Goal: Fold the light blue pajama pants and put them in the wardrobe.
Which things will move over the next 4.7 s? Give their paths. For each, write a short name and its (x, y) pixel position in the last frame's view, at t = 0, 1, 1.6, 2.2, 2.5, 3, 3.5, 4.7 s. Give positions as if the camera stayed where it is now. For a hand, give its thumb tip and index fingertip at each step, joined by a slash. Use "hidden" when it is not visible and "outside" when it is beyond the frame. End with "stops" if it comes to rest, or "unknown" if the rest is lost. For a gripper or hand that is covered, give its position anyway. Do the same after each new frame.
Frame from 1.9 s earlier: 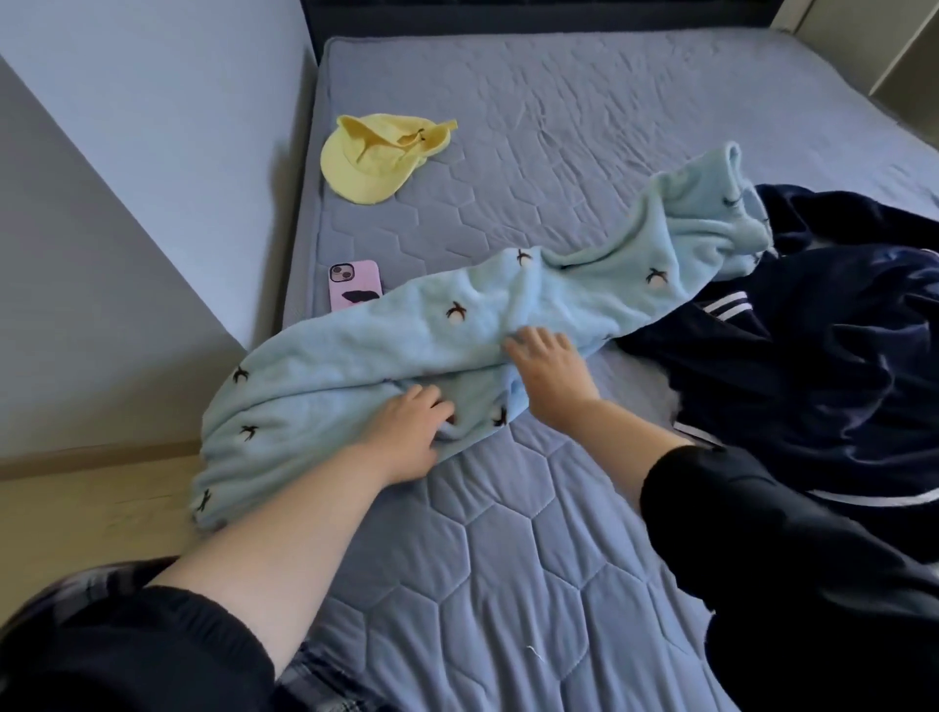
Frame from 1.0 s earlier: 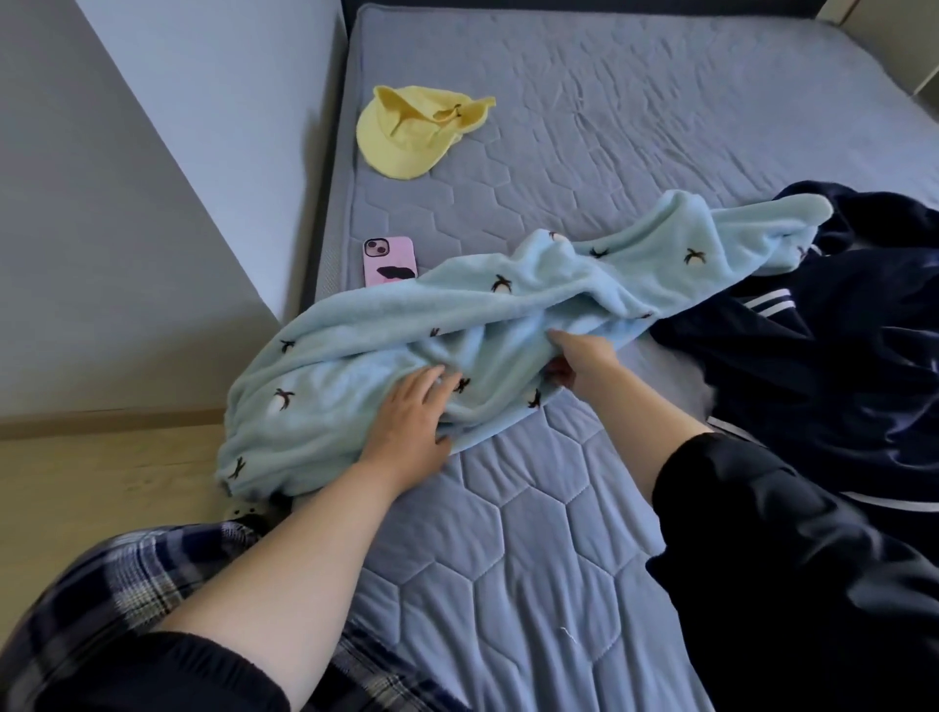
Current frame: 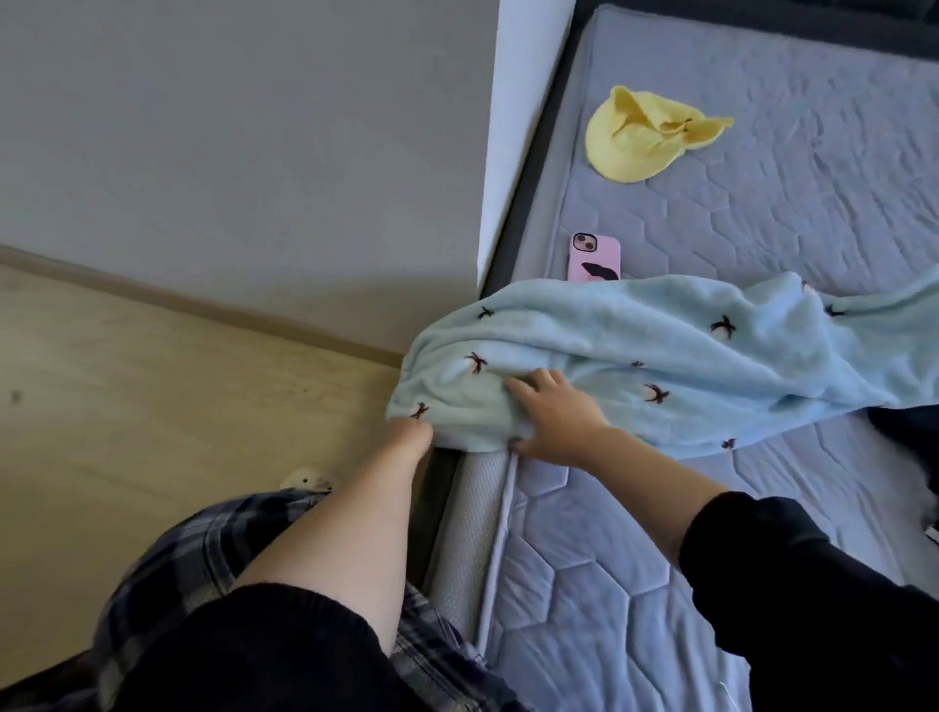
light blue pajama pants: (660, 360) (583, 380) (606, 387) (638, 370) (641, 393) (629, 411) (608, 376) (594, 354)
left hand: (422, 419)/(404, 416) (347, 378)/(325, 381) (568, 469)/(554, 404) (530, 429)/(559, 416) (473, 445)/(475, 393) (558, 406)/(541, 400) (578, 388)/(579, 325) (620, 435)/(651, 398)
right hand: (506, 444)/(505, 375) (433, 420)/(438, 408) (612, 323)/(614, 276) (672, 444)/(671, 405) (536, 410)/(546, 396) (697, 415)/(720, 387) (706, 250)/(742, 183) (798, 397)/(787, 426)

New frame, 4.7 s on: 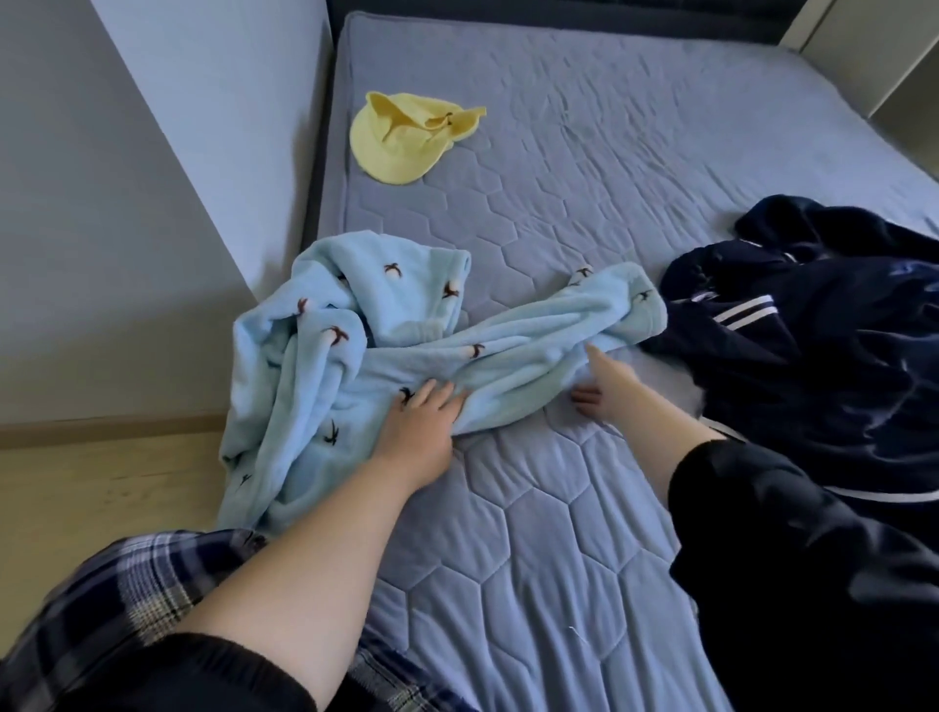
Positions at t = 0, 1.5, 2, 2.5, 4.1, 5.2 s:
light blue pajama pants: (403, 360) (414, 344) (435, 380) (440, 387) (461, 396) (450, 391)
left hand: (445, 430)/(465, 385) (510, 397)/(493, 371) (502, 464)/(512, 457) (484, 436)/(498, 430) (422, 405)/(401, 401) (396, 411)/(396, 409)
right hand: (582, 343)/(583, 370) (632, 330)/(659, 355) (655, 364)/(657, 372) (633, 384)/(656, 317) (639, 317)/(619, 348) (485, 322)/(478, 354)

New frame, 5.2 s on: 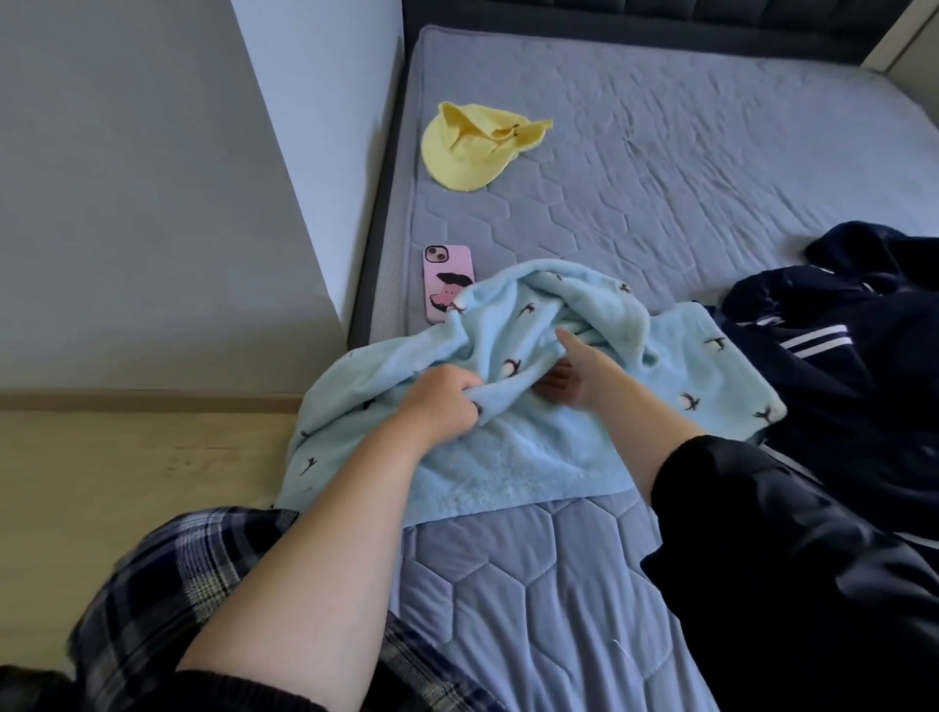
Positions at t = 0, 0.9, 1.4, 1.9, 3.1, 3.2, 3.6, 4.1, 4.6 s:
light blue pajama pants: (506, 393) (533, 404) (549, 404) (549, 402) (527, 416) (527, 414) (529, 409) (524, 431) (505, 425)
left hand: (455, 408)/(458, 405) (476, 447)/(481, 419) (492, 474)/(509, 433) (521, 457)/(535, 438) (553, 486)/(542, 489) (564, 471)/(549, 480) (556, 462)/(566, 456) (445, 413)/(446, 411) (408, 380)/(417, 378)
right hand: (544, 329)/(534, 360) (686, 284)/(681, 288) (752, 346)/(756, 346) (729, 397)/(742, 388) (664, 383)/(680, 358) (697, 371)/(724, 341) (745, 394)/(764, 377) (528, 395)/(514, 393) (531, 411)/(524, 411)

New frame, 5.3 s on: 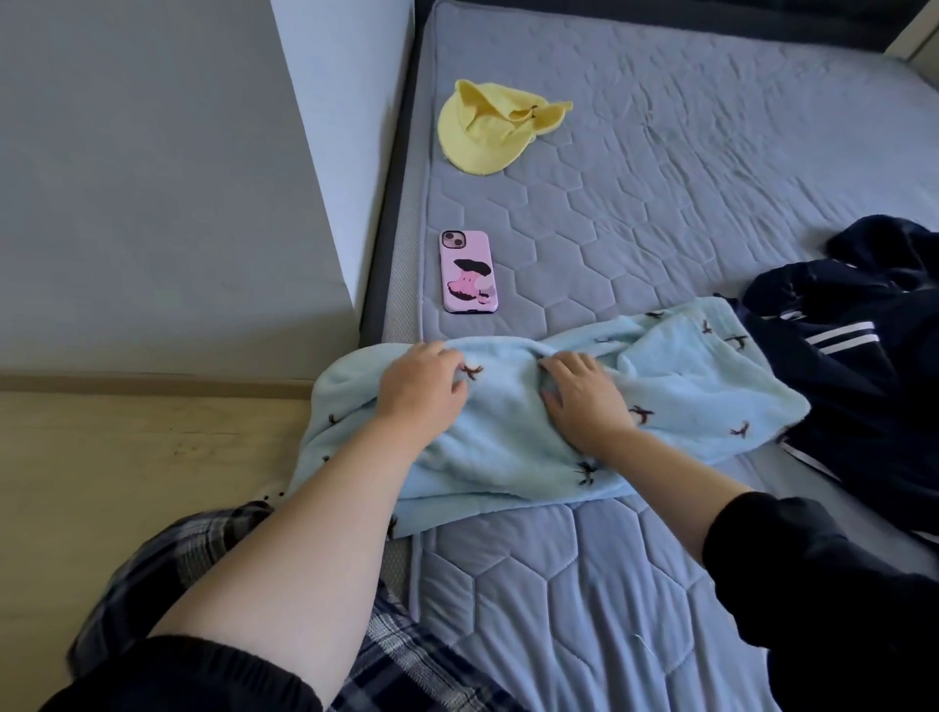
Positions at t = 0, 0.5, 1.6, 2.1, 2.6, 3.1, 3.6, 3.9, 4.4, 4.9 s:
light blue pajama pants: (521, 418) (535, 415) (549, 407) (541, 407) (521, 398) (475, 412) (467, 416) (440, 412) (430, 406) (486, 426)
left hand: (459, 372)/(461, 362) (503, 420)/(501, 362) (548, 429)/(548, 375) (494, 415)/(484, 371) (353, 463)/(331, 447) (297, 496)/(294, 513) (239, 466)/(235, 460) (131, 443)/(132, 414) (32, 380)/(109, 347) (376, 495)/(411, 424)
right hand: (546, 383)/(545, 366) (653, 346)/(649, 328) (766, 338)/(807, 304) (587, 338)/(596, 302) (365, 391)/(361, 371) (345, 375)/(339, 371) (354, 422)/(349, 409) (366, 427)/(349, 398) (385, 458)/(353, 422) (462, 274)/(427, 316)

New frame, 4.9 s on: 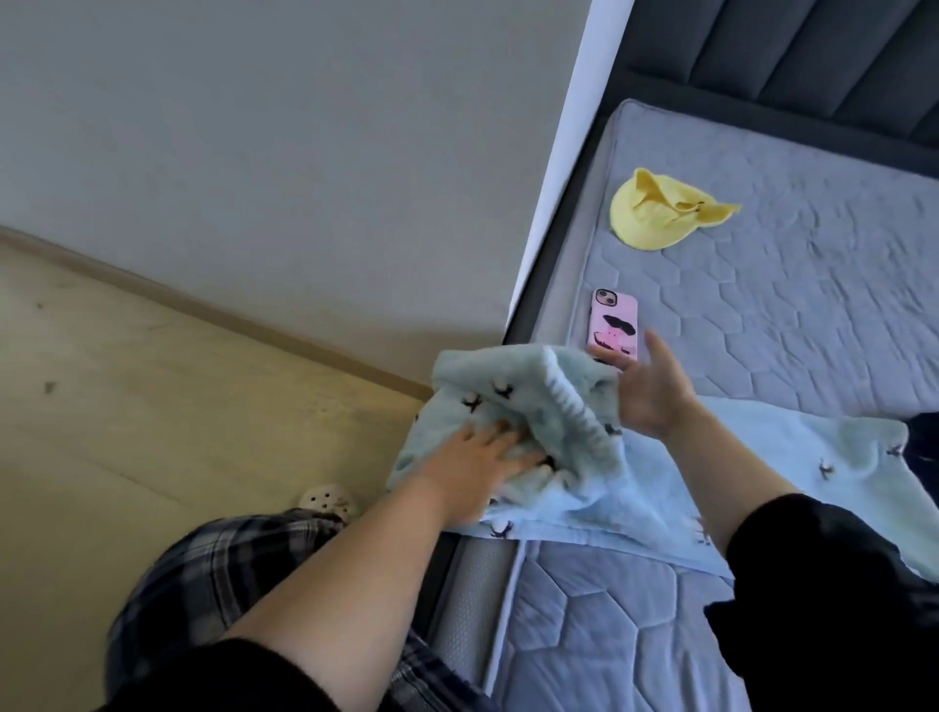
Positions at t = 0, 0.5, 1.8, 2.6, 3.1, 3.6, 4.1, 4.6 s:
light blue pajama pants: (616, 462) (621, 467) (553, 458) (537, 455) (620, 457) (643, 466) (639, 458) (605, 454)
left hand: (498, 491)/(548, 439) (492, 430)/(517, 414) (441, 409)/(412, 433) (426, 438)/(422, 445) (422, 426)/(402, 420) (439, 408)/(430, 402) (406, 393)/(402, 387) (361, 389)/(341, 393)
right hand: (631, 325)/(585, 353) (564, 407)/(572, 376) (479, 352)/(477, 349) (454, 349)/(457, 340) (549, 423)/(577, 381) (575, 426)/(597, 428) (560, 422)/(571, 442) (520, 411)/(530, 413)

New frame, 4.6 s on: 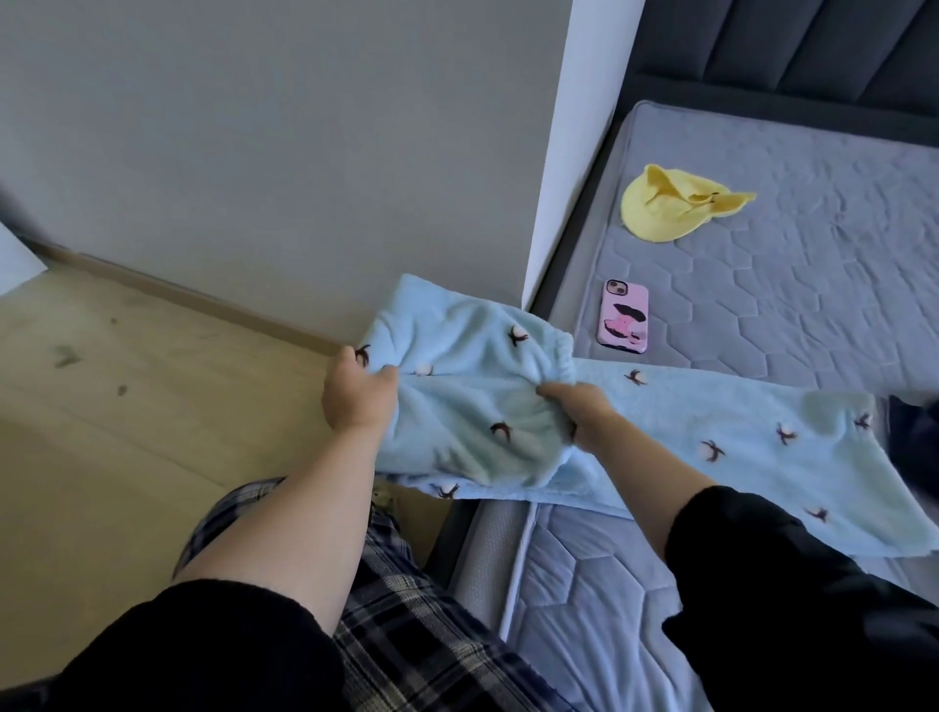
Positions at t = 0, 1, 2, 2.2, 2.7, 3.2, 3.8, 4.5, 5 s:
light blue pajama pants: (609, 426) (552, 428) (482, 416) (480, 415) (470, 406) (473, 403) (471, 402) (535, 421) (621, 434)
left hand: (382, 369)/(365, 373) (405, 373)/(419, 382) (356, 331)/(361, 332) (354, 339)/(356, 338) (363, 300)/(390, 315) (351, 303)/(386, 309) (370, 320)/(388, 316) (482, 358)/(495, 344) (524, 428)/(531, 404)
right hand: (529, 390)/(540, 393) (469, 308)/(478, 312) (431, 293)/(420, 306) (442, 322)/(427, 334) (423, 302)/(423, 286) (453, 286)/(438, 324) (463, 271)/(444, 316) (504, 321)/(492, 320) (617, 374)/(629, 338)

